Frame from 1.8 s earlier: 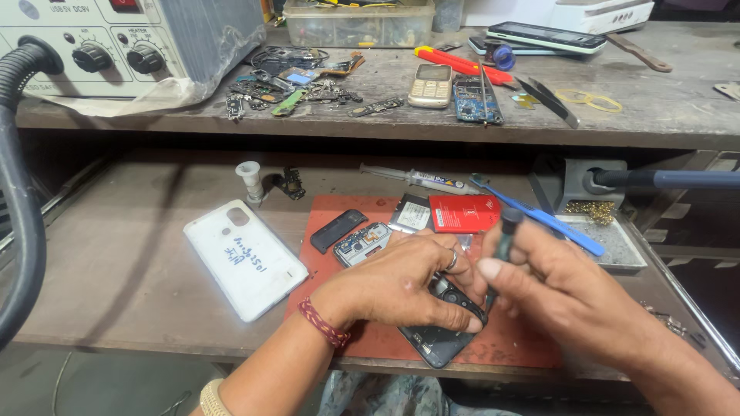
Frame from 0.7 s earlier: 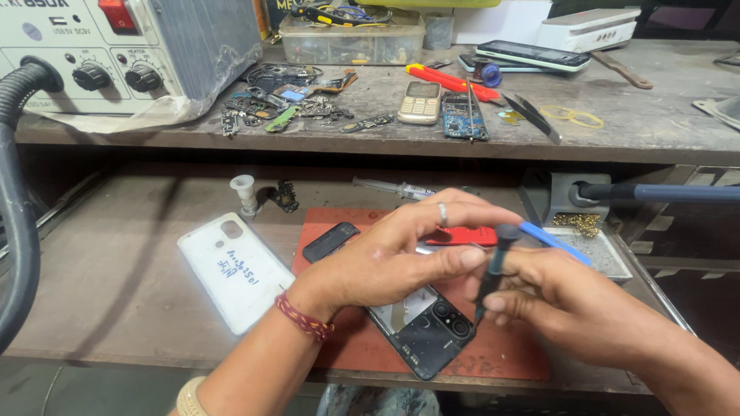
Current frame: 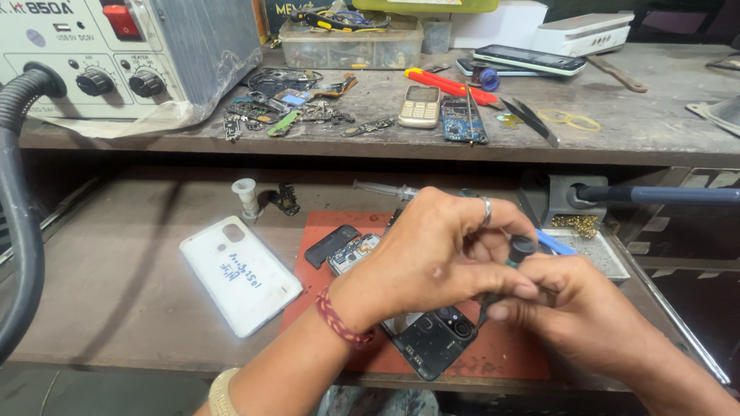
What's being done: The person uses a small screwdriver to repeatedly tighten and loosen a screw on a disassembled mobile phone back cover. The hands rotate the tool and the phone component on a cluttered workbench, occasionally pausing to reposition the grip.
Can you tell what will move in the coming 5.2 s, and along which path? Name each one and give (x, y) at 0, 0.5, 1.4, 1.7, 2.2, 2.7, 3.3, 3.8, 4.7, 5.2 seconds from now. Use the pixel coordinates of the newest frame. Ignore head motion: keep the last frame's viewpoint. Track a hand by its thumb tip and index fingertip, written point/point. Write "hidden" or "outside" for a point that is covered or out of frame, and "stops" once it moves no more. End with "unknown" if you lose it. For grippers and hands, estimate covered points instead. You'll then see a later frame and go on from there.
small black and teal screwdriver: (504, 281) (501, 291) (509, 293) (509, 295) (504, 288) (501, 287) (511, 283) (491, 286) (503, 294) (497, 285)
left hand: (526, 290)/(528, 238) (519, 292)/(573, 262) (518, 277)/(570, 261) (524, 276)/(568, 258) (527, 284)/(548, 246) (532, 284)/(552, 245) (552, 284)/(571, 232) (512, 267)/(523, 229) (522, 284)/(560, 256) (527, 274)/(516, 232)
right hand: (500, 312)/(502, 312) (503, 314)/(498, 297) (516, 310)/(489, 303) (509, 324)/(503, 309) (497, 318)/(482, 309) (504, 318)/(481, 298) (497, 311)/(488, 313) (499, 316)/(474, 298) (514, 315)/(506, 312) (483, 316)/(463, 293)

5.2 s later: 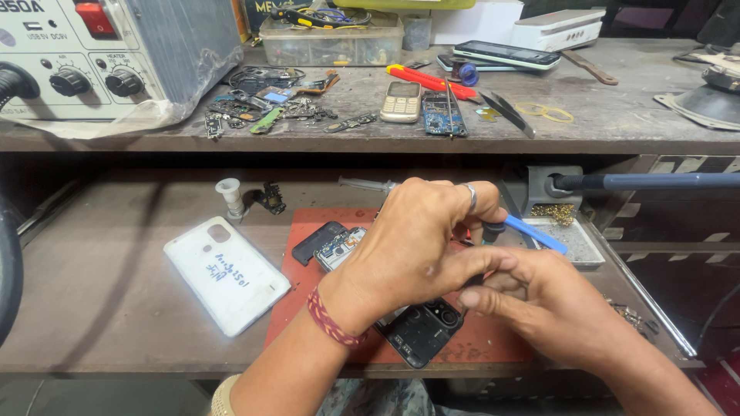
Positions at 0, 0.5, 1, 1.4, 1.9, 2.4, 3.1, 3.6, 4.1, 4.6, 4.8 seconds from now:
small black and teal screwdriver: (479, 272) (482, 273) (481, 275) (481, 275) (486, 288) (487, 268) (477, 283) (473, 260) (483, 279) (486, 266) (476, 254)
left hand: (505, 258)/(494, 219) (493, 261)/(531, 226) (507, 273)/(503, 235) (513, 291)/(454, 245) (505, 279)/(527, 252) (519, 278)/(490, 239) (494, 270)/(531, 244) (510, 260)/(502, 224) (486, 269)/(533, 228) (508, 271)/(498, 234) (508, 254)/(466, 228)
right hand: (467, 302)/(447, 282) (484, 293)/(470, 301) (472, 303)/(465, 293) (499, 297)/(486, 306) (490, 302)/(483, 313) (470, 300)/(465, 289) (485, 297)/(479, 300) (461, 296)/(459, 284) (489, 298)/(476, 292) (475, 310)/(460, 293) (463, 299)/(454, 288)

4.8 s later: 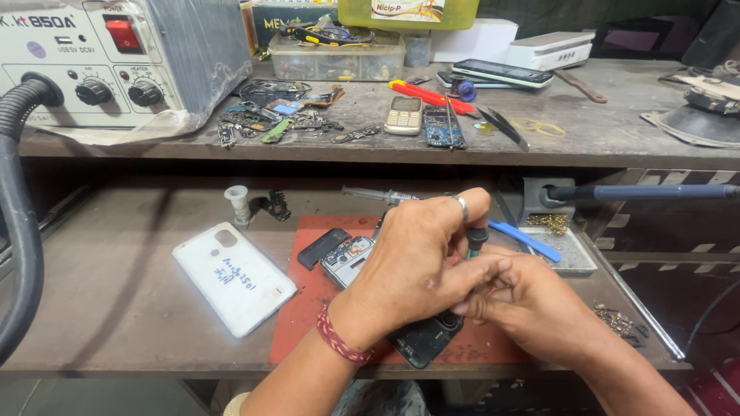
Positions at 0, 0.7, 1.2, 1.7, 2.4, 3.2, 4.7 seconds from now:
small black and teal screwdriver: (472, 261) (477, 289) (479, 270) (470, 278) (469, 261) (474, 281) (465, 284)
left hand: (502, 260)/(464, 235) (492, 272)/(520, 255) (502, 262)/(464, 242) (486, 254)/(514, 225) (488, 263)/(464, 230) (486, 264)/(521, 234) (488, 280)/(477, 246)
right hand: (459, 305)/(450, 294) (486, 308)/(470, 300) (465, 312)/(456, 291) (470, 298)/(452, 287) (453, 302)/(436, 290) (480, 292)/(458, 279) (476, 303)/(464, 297)

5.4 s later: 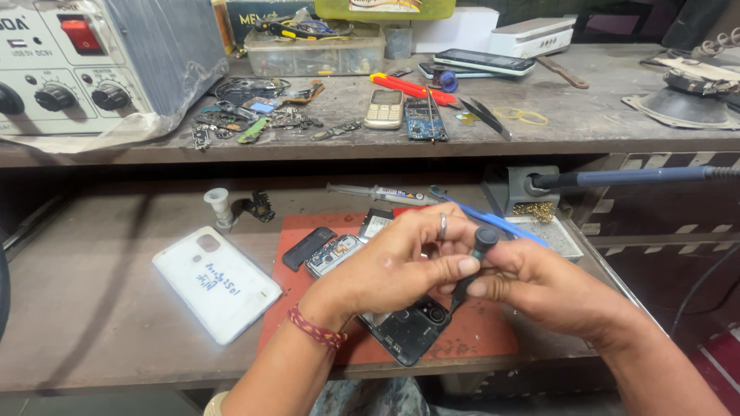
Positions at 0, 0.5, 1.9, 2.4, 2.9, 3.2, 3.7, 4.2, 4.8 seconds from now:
small black and teal screwdriver: (469, 272) (453, 260) (454, 259) (470, 274) (450, 259) (448, 263) (453, 262) (444, 265) (461, 261)
left hand: (484, 263)/(475, 261) (487, 257)/(428, 245) (506, 277)/(435, 241) (473, 268)/(495, 269) (480, 277)/(428, 258) (484, 285)/(446, 249) (473, 269)/(468, 265) (477, 290)/(465, 255) (472, 256)/(479, 235)
right hand: (469, 288)/(445, 274) (463, 289)/(452, 282) (444, 291)/(473, 284) (469, 296)/(452, 283) (455, 297)/(459, 294) (445, 293)/(436, 286) (470, 271)/(441, 273) (452, 313)/(459, 292) (463, 286)/(448, 275)

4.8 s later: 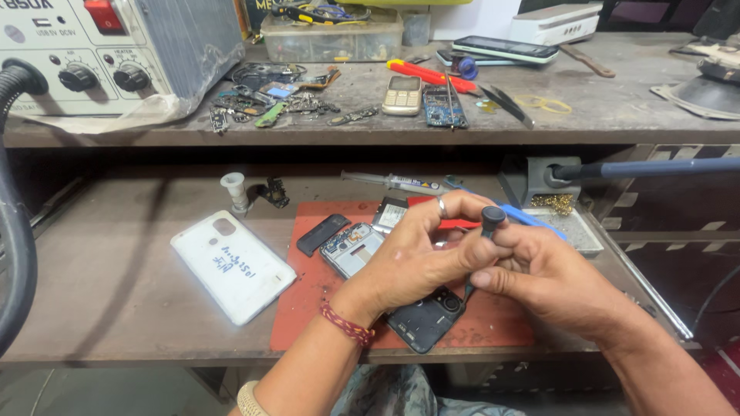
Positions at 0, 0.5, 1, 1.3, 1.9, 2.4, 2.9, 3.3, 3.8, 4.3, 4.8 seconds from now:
small black and teal screwdriver: (479, 254) (479, 259) (480, 254) (478, 261) (468, 257) (470, 252) (501, 228) (523, 205) (539, 205) (500, 236) (489, 251)
left hand: (492, 248)/(498, 228) (491, 252)/(482, 250) (506, 280)/(464, 255) (491, 246)/(503, 224) (497, 275)/(451, 255) (506, 267)/(482, 238) (470, 229)/(482, 225) (492, 255)/(490, 268) (472, 250)/(470, 249) (448, 275)/(447, 265) (439, 295)/(441, 284)
right hand: (479, 280)/(464, 269) (483, 273)/(474, 271) (468, 290)/(467, 276) (480, 281)/(463, 266) (486, 289)/(463, 271) (471, 274)/(465, 277) (496, 233)/(483, 232) (519, 210)/(514, 219) (530, 206)/(528, 215) (495, 252)/(477, 237) (483, 272)/(467, 259)

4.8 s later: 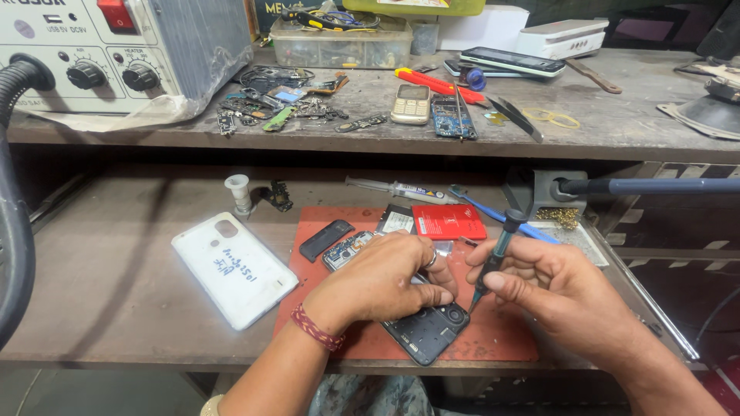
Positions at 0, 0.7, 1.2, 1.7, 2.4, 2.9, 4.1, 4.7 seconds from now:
small black and teal screwdriver: (495, 259) (490, 271) (483, 272) (490, 278) (501, 277) (497, 274) (498, 265) (479, 269)
left hand: (443, 302)/(445, 291) (443, 302)/(445, 291) (480, 266)/(508, 244) (508, 271)/(496, 246) (512, 250)/(548, 219) (508, 258)/(519, 240) (518, 261)/(497, 234) (492, 281)/(467, 262)
right hand: (488, 281)/(472, 266) (483, 297)/(471, 283) (479, 297)/(483, 290) (484, 315)/(472, 293) (487, 307)/(479, 297) (494, 301)/(476, 277) (470, 300)/(466, 286) (479, 289)/(467, 269)

